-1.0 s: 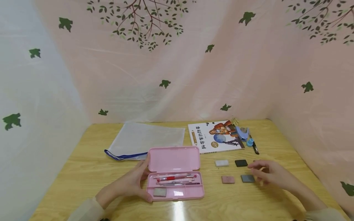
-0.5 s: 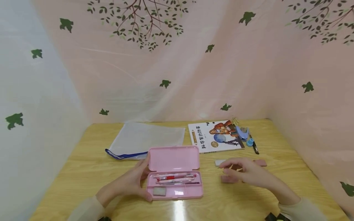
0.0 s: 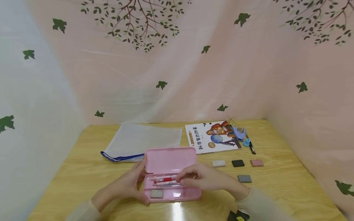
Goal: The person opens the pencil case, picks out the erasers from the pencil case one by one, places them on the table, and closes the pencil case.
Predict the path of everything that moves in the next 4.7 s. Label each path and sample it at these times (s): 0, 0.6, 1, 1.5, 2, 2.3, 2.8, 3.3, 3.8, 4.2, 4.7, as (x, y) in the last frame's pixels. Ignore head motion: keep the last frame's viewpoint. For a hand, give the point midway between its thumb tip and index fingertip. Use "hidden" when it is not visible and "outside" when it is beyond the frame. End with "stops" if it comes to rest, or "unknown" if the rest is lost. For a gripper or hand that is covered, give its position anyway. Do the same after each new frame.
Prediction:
light gray eraser: (157, 194) (157, 194) (155, 196) (154, 196) (153, 195) (152, 196) (155, 196) (176, 204) (220, 196) (251, 183) (260, 182)
right hand: (179, 182) (163, 193) (161, 193) (157, 197) (155, 195) (155, 196) (159, 194) (178, 197) (224, 191) (256, 180) (262, 179)

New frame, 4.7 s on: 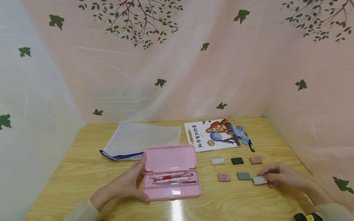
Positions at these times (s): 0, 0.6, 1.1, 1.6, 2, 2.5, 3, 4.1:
pink plastic pencil case: (171, 172) (171, 172) (171, 172) (171, 172) (171, 172) (172, 172) (172, 173) (169, 185)
left hand: (148, 173) (148, 173) (148, 173) (147, 173) (147, 173) (148, 172) (147, 173) (145, 185)
right hand: (261, 176) (263, 170) (258, 161) (230, 159) (207, 162) (198, 160) (198, 158) (194, 178)

